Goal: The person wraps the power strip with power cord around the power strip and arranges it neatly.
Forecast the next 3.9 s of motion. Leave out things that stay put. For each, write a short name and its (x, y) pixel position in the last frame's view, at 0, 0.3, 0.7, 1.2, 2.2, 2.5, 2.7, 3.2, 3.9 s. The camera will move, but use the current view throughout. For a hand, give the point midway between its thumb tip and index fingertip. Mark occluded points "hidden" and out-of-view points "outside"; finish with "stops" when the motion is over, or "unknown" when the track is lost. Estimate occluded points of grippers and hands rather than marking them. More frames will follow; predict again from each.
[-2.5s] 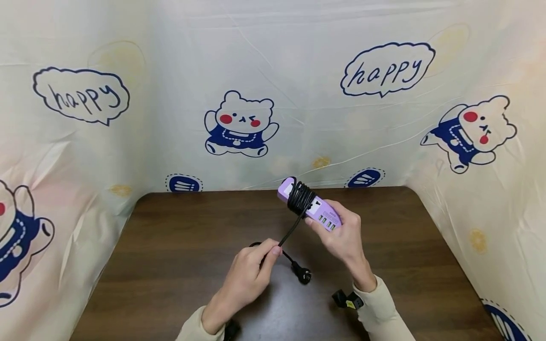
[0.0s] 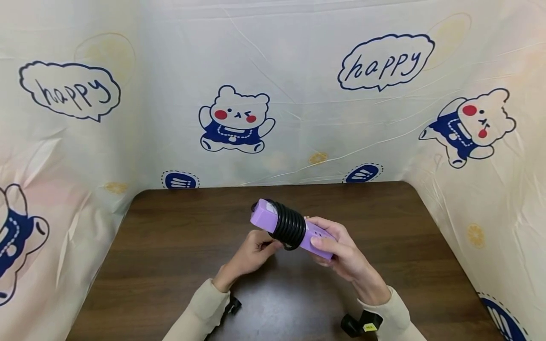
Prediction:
purple power strip with black cord: (293, 230) (291, 234) (293, 232) (283, 244) (270, 258) (268, 255) (269, 252) (278, 242) (283, 230)
right hand: (298, 234) (297, 238) (299, 238) (290, 249) (269, 266) (268, 263) (272, 262) (284, 258) (292, 246)

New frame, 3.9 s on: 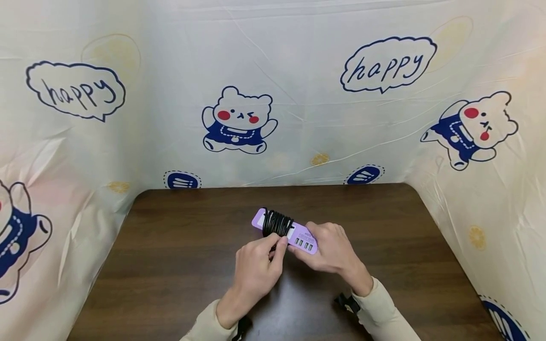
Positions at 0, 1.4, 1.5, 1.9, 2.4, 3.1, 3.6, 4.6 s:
purple power strip with black cord: (285, 230) (299, 210) (301, 209) (298, 219) (294, 228) (286, 242) (281, 254) (265, 265)
left hand: (274, 249) (270, 255) (269, 256) (272, 261) (276, 259) (272, 253) unknown
right hand: (293, 247) (305, 228) (306, 226) (307, 232) (305, 240) (298, 252) (294, 263) (275, 277)

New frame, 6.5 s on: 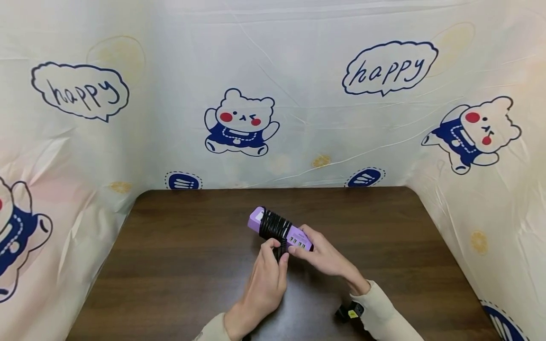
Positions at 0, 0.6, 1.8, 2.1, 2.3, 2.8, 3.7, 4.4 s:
purple power strip with black cord: (280, 230) (282, 228) (284, 244) stops
left hand: (274, 249) (273, 252) (277, 272) (277, 273) (277, 271) (279, 269) stops

